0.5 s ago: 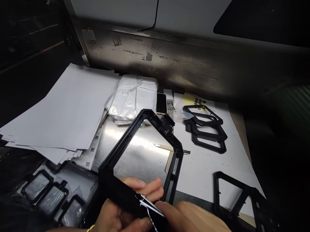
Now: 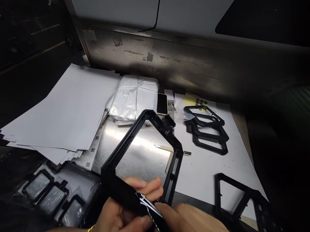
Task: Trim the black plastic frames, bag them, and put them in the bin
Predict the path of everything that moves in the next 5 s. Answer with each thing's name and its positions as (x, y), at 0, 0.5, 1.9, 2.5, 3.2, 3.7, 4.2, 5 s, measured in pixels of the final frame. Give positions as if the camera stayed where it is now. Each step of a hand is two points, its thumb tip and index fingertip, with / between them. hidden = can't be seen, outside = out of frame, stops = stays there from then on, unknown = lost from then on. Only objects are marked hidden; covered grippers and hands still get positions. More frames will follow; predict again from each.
black plastic frame: hidden (144, 162) (110, 173) (136, 171) (134, 181) outside outside outside
metal nail clippers: hidden (216, 171) (173, 168) stops
clear plastic bag: hidden hidden (132, 103) (145, 124) (150, 169) (113, 191) (59, 228) outside

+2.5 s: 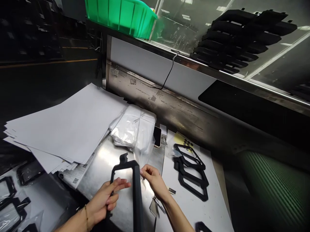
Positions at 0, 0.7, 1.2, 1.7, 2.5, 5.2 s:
black plastic frame: (125, 197) (121, 207) outside outside outside hidden
clear plastic bag: (142, 151) (139, 197) (102, 212) outside outside hidden
left hand: (120, 176)/(124, 182) (112, 191)/(112, 193) outside/(95, 209) outside outside unknown
right hand: (138, 168)/(142, 176) (160, 190)/(159, 197) (100, 197)/(101, 208) outside outside unknown

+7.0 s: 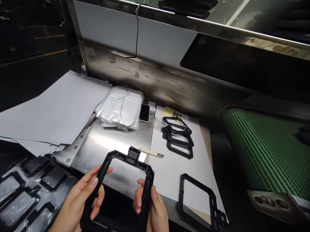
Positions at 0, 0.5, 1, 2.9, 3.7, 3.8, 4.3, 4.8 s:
black plastic frame: (121, 193) (108, 186) (92, 175) (50, 187) (81, 196) (87, 195) (105, 202) (92, 218)
clear plastic bag: hidden hidden hidden (136, 108) (121, 143) (129, 164) (122, 164) (119, 199)
left hand: (102, 176)/(105, 165) (84, 165)/(90, 157) (83, 161)/(83, 161) (84, 145)/(80, 156) (94, 158)/(95, 168) (100, 158)/(100, 168) (104, 167)/(107, 160) (81, 184)/(86, 188)
right hand: (153, 184)/(139, 180) (139, 174)/(125, 173) (99, 160)/(97, 155) (132, 120)/(132, 122) (120, 149)/(118, 154) (117, 153)/(116, 159) (122, 173)/(116, 173) outside/(83, 224)

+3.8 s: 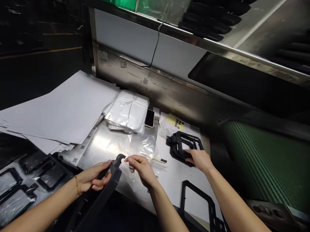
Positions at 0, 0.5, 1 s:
black plastic frame: (97, 197) (113, 205) (99, 222)
clear plastic bag: (140, 169) (132, 168) (129, 203)
left hand: (111, 160)/(111, 170) (115, 170)/(114, 163) (90, 185)/(94, 190)
right hand: (129, 157)/(127, 162) (134, 177)/(127, 176) outside/(95, 226)

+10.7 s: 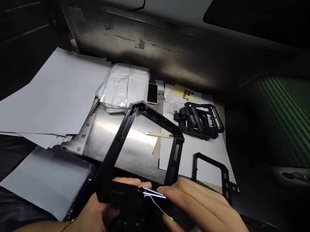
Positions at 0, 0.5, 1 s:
left hand: outside/(139, 184) outside/(137, 181) (135, 214)/(133, 175)

